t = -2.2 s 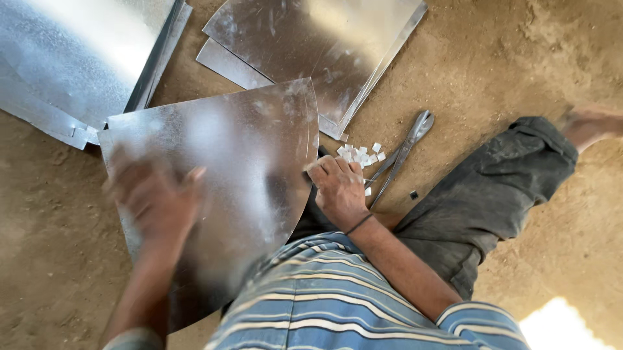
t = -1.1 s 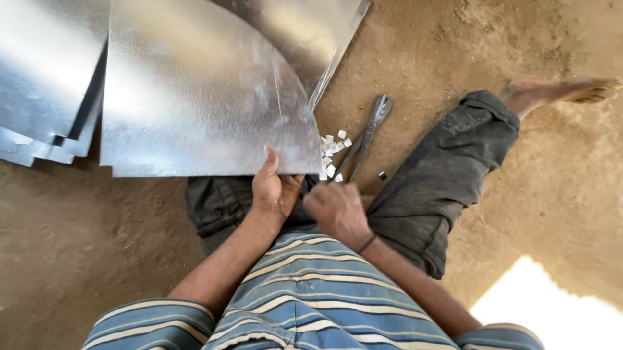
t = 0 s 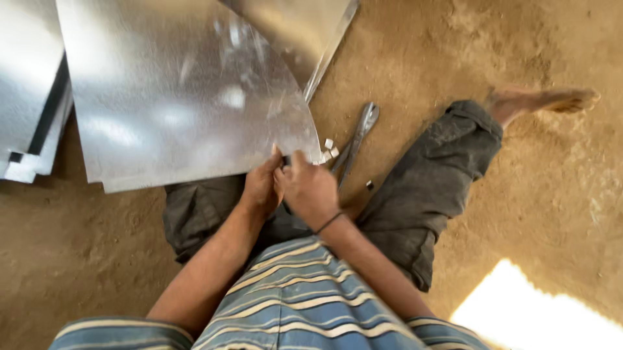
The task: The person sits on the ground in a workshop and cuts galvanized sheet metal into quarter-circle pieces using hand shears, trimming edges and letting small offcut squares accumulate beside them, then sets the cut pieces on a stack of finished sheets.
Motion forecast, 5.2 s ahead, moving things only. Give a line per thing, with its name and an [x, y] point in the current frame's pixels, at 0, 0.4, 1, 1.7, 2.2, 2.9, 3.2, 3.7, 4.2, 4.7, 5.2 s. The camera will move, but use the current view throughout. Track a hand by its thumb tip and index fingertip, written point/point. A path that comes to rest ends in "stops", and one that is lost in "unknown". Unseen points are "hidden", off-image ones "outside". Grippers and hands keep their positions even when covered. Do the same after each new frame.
quarter-circle galvanized metal sheet: [183, 97] [185, 104] [192, 122] [200, 115] [212, 112] [199, 106] [197, 110] [197, 108] [199, 106] [245, 46] [255, 76]
small notched metal marking gauge: [286, 160] [367, 185] [315, 165] [310, 119] [340, 174] [371, 198] [331, 169] [315, 132] [355, 138] [387, 143] [387, 143]
left hand: [274, 150]/[285, 147] [273, 154]/[288, 151] [283, 164]/[292, 157] [286, 165]/[295, 160] [292, 161]/[301, 157] [280, 154]/[292, 147] [280, 152]/[292, 147] [280, 153]/[294, 151] [284, 157]/[292, 153] [308, 88]/[311, 92] [324, 106]/[326, 109]
right hand: [293, 172]/[305, 167] [359, 164]/[366, 156] [323, 164]/[315, 160] [316, 107]/[313, 110] [342, 178]/[343, 172] [367, 168]/[375, 165] [343, 173]/[333, 165] [324, 122]/[314, 125] [346, 187]/[345, 175] [338, 178]/[339, 177] [330, 185]/[336, 188]

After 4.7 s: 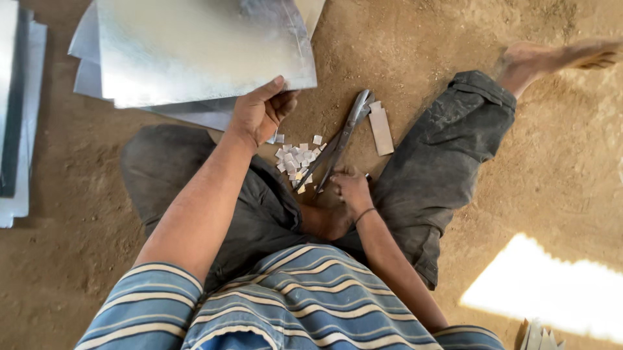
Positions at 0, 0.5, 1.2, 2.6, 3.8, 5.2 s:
quarter-circle galvanized metal sheet: [201, 44] [223, 73] [231, 90] [248, 104] [267, 93] [269, 96]
steel hand shears: [345, 133] [343, 135] [332, 128] [332, 123] [321, 116] [315, 118]
left hand: [282, 82]/[287, 85] [305, 97]/[309, 99] [307, 98]/[315, 105] [309, 99]/[316, 102] [284, 103]/[289, 109] [280, 104]/[284, 108]
right hand: [332, 172]/[332, 169] [323, 180]/[331, 182] [333, 204]/[339, 176] [325, 191]/[331, 200] [365, 156]/[358, 143] [350, 152]/[367, 152]

